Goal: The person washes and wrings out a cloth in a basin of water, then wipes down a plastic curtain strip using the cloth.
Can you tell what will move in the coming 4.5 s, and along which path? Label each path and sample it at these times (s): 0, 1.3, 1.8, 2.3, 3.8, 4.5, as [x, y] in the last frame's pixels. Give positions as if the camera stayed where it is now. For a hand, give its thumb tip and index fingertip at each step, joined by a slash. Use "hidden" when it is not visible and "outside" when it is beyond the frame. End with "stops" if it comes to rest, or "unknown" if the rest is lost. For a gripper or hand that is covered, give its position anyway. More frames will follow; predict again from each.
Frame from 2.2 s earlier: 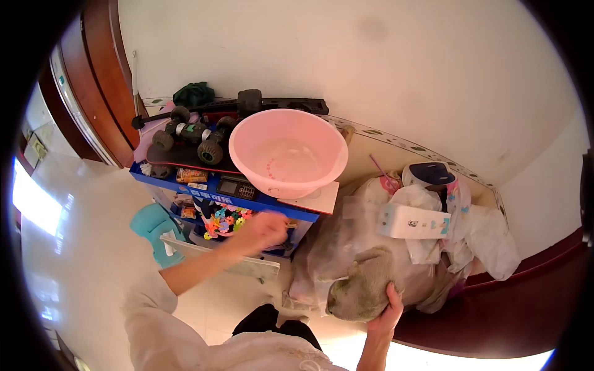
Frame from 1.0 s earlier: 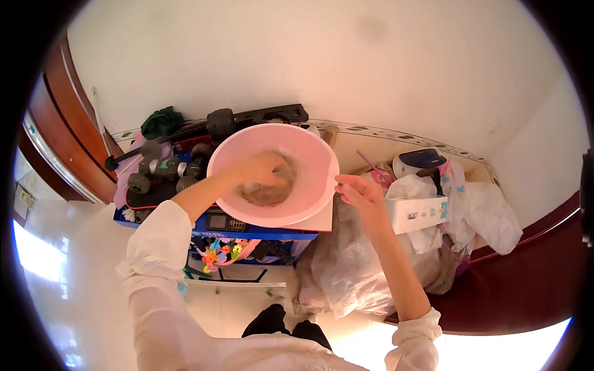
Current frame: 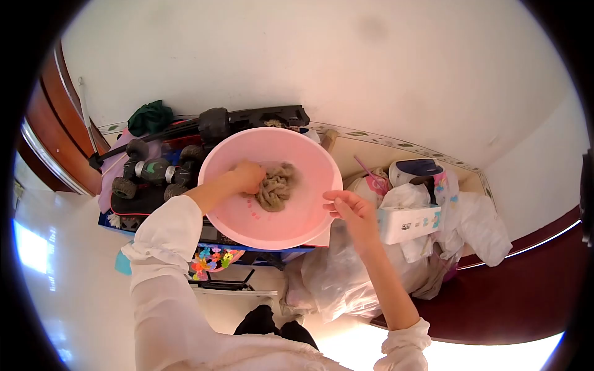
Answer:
gray-green cloth: [274, 186] [275, 151] [284, 180] [266, 175] [285, 175] [283, 169]
left hand: [251, 190]/[256, 177] [278, 114]/[294, 117] [289, 156]/[275, 154] [270, 132]/[287, 140] [289, 143]/[292, 141] [277, 151]/[279, 152]
right hand: [338, 199]/[329, 195] [303, 179]/[279, 193] [276, 160]/[268, 161] [266, 162]/[252, 167] [269, 173]/[274, 168] [266, 183]/[274, 177]

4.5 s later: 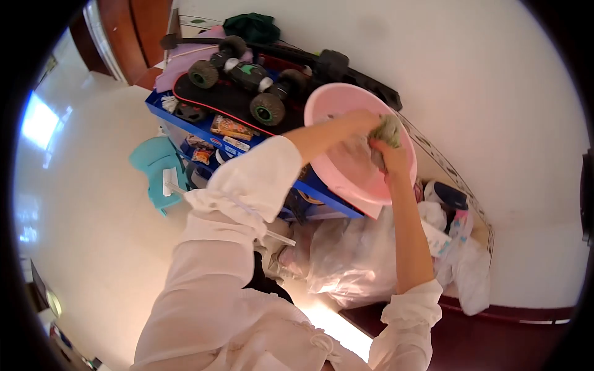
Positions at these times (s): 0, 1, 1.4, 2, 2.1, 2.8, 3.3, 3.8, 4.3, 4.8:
gray-green cloth: [386, 137] outside outside outside outside outside outside outside stops
left hand: [386, 120]/[381, 122] outside outside outside outside outside outside stops
right hand: [374, 140]/[379, 140] outside outside outside outside outside outside outside outside outside

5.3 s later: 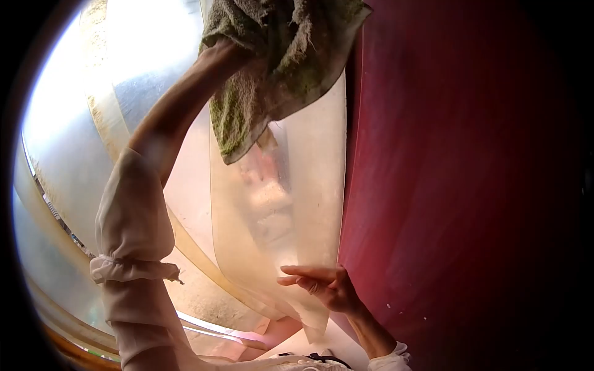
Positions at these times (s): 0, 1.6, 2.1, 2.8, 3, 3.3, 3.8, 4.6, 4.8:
gray-green cloth: [278, 60] hidden hidden hidden hidden [530, 314] outside outside outside
clear plastic curtain strip: [278, 185] [405, 344] [504, 360] [553, 315] [520, 330] outside outside outside outside
left hand: [285, 22]/[289, 19] [516, 76]/[471, 18] outside/[460, 369] [526, 220]/[505, 169] [553, 208]/[524, 148] unknown
right hand: [300, 281]/[288, 268] outside outside [437, 362]/[433, 361] [431, 352]/[427, 352] [418, 360]/[419, 360] [437, 369]/[435, 368] outside outside

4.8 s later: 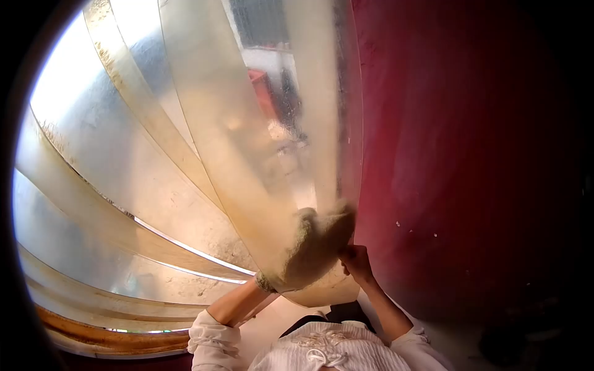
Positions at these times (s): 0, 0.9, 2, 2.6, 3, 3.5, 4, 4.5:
gray-green cloth: [311, 246] [244, 264] outside outside outside outside outside outside
clear plastic curtain strip: [274, 130] [313, 243] [367, 311] [377, 369] outside outside outside [482, 366]
left hand: [303, 229]/[300, 210] [280, 287]/[275, 267] outside outside outside/[466, 357] outside outside/[502, 359] outside
right hand: [338, 252]/[341, 262] [350, 295]/[356, 307] [386, 366]/[381, 365] outside outside outside outside outside

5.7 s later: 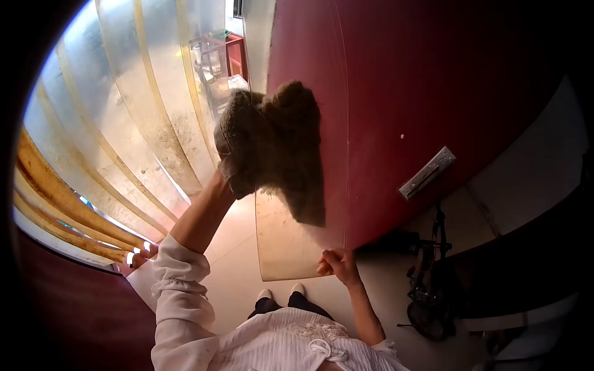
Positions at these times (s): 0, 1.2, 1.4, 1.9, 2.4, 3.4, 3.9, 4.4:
gray-green cloth: [274, 144] [279, 319] [274, 295] [305, 315] [279, 353] [348, 335] [396, 302] [366, 262]
clear plastic curtain strip: [304, 139] [280, 207] [300, 218] [326, 262] [335, 268] [335, 275] [337, 262] [355, 299]
left hand: [295, 173]/[299, 157] [282, 302]/[286, 297] [271, 283]/[274, 266] [309, 323]/[309, 316] [281, 363]/[287, 354] [343, 348]/[343, 334] [393, 327]/[392, 309] [389, 291]/[388, 273]
right hand: [326, 251]/[322, 262] [317, 293]/[316, 299] [321, 304]/[323, 313] [356, 321]/[352, 326] [351, 342]/[347, 347] [363, 367]/[358, 369] [375, 357]/[370, 364] [386, 353]/[378, 360]

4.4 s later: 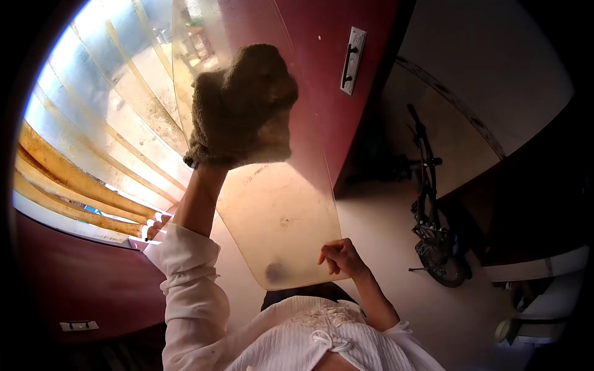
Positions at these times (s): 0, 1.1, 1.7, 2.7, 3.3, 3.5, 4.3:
gray-green cloth: [243, 109] [245, 283] [237, 341] [283, 270] [280, 236] [299, 294] [299, 314]
clear plastic curtain strip: [265, 167] [238, 190] [241, 235] [261, 177] [269, 174] [283, 204] [283, 200]
left hand: [288, 145]/[286, 129] [237, 287]/[244, 281] [244, 330]/[245, 334] [306, 292]/[300, 264] [300, 231]/[281, 199] [326, 327]/[340, 306] [304, 336]/[312, 320]
right hand: [322, 247]/[321, 263] [294, 277]/[291, 281] [278, 313]/[273, 309] [304, 309]/[299, 300] [309, 330]/[299, 317] [325, 319]/[320, 318] [337, 318]/[330, 312]

